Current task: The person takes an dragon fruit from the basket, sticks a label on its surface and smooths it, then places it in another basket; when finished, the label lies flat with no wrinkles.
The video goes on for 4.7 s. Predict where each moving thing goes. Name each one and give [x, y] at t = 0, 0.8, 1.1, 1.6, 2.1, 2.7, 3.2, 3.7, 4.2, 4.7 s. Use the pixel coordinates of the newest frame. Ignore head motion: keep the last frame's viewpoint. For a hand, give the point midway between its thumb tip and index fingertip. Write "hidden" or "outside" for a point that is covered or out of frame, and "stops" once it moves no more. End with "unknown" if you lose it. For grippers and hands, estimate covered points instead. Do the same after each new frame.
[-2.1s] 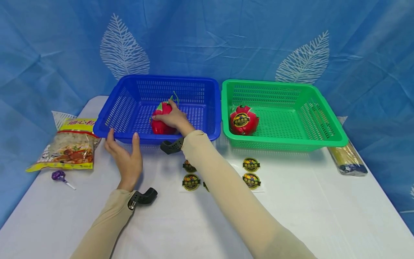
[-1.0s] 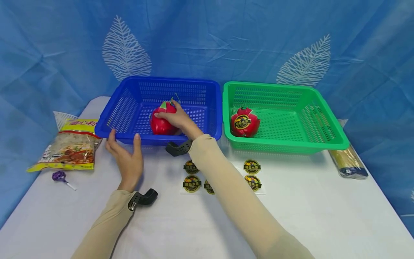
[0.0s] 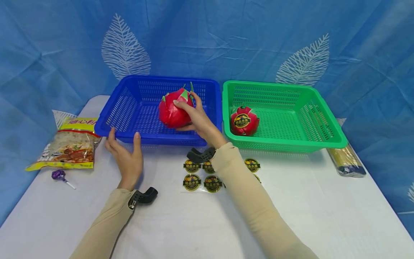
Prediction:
red dragon fruit: [176, 109] [196, 117] [206, 131] [216, 167] [220, 199] [222, 217] [220, 215] stops
right hand: [184, 95] [206, 104] [216, 117] [224, 156] [226, 193] [225, 210] [223, 206] [225, 204] [242, 187] [259, 165]

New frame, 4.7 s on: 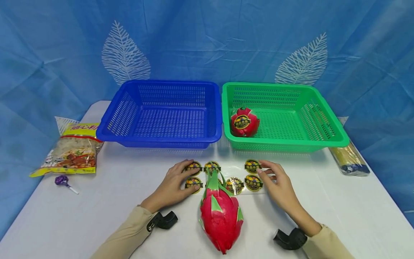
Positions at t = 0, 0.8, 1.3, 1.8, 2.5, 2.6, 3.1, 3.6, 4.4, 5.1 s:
round black and gold label: [252, 166] [252, 166] [252, 167] [252, 167] [254, 165] [254, 165] [257, 163] [258, 161] [245, 177] [238, 196]
right hand: [260, 166] [258, 159] [257, 162] [255, 166] [257, 165] [258, 165] [260, 163] [260, 161] [245, 177] [237, 192]

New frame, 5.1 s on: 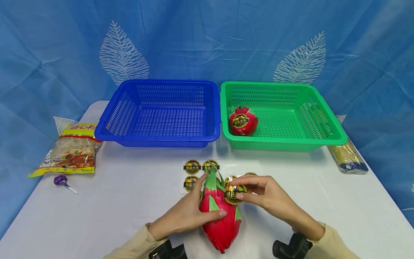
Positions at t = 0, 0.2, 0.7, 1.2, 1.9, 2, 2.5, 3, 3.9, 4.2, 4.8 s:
red dragon fruit: [220, 217] [220, 218] [218, 212] [201, 179] [194, 171] [194, 171] [195, 171] [194, 170] [192, 170] [194, 169] [199, 170]
round black and gold label: [235, 194] [236, 195] [241, 192] [232, 189] [207, 193] [207, 194] [206, 195] [206, 193] [207, 188] [208, 184] [214, 184]
left hand: [216, 192] [217, 193] [217, 189] [192, 162] [182, 156] [182, 156] [183, 158] [183, 158] [182, 158] [181, 158] [187, 163]
right hand: [235, 191] [235, 192] [240, 189] [229, 184] [201, 190] [200, 191] [200, 194] [200, 190] [203, 182] [207, 171] [207, 168]

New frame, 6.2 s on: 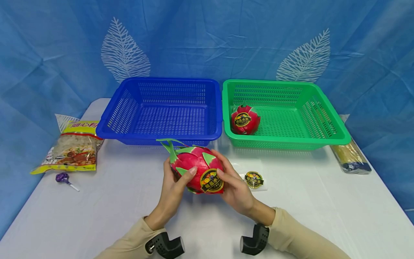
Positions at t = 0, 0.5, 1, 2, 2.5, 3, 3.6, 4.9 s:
red dragon fruit: [198, 169] [198, 169] [201, 172] [210, 185] [211, 191] [213, 191] [225, 189] [282, 108]
round black and gold label: [212, 181] [211, 181] [215, 187] [217, 210] [215, 217] [217, 218] [229, 216] [277, 126]
left hand: [188, 161] [188, 161] [192, 163] [207, 172] [212, 180] [212, 179] [214, 180] [237, 138]
right hand: [215, 160] [215, 160] [213, 162] [216, 175] [212, 188] [214, 189] [226, 186] [292, 99]

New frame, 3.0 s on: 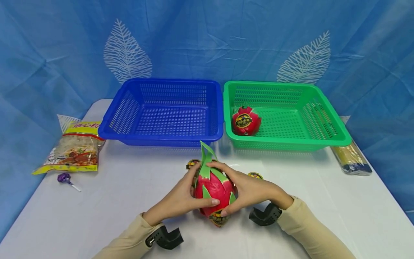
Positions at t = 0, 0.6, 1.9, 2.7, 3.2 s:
red dragon fruit: [214, 191] [226, 189] [283, 110] [277, 121] [275, 124]
round black and gold label: [219, 218] [231, 216] [278, 127] [275, 129] [274, 132]
left hand: [213, 180] [216, 180] [238, 139] [242, 127] unknown
right hand: [215, 189] [228, 187] [293, 100] [278, 111] [275, 115]

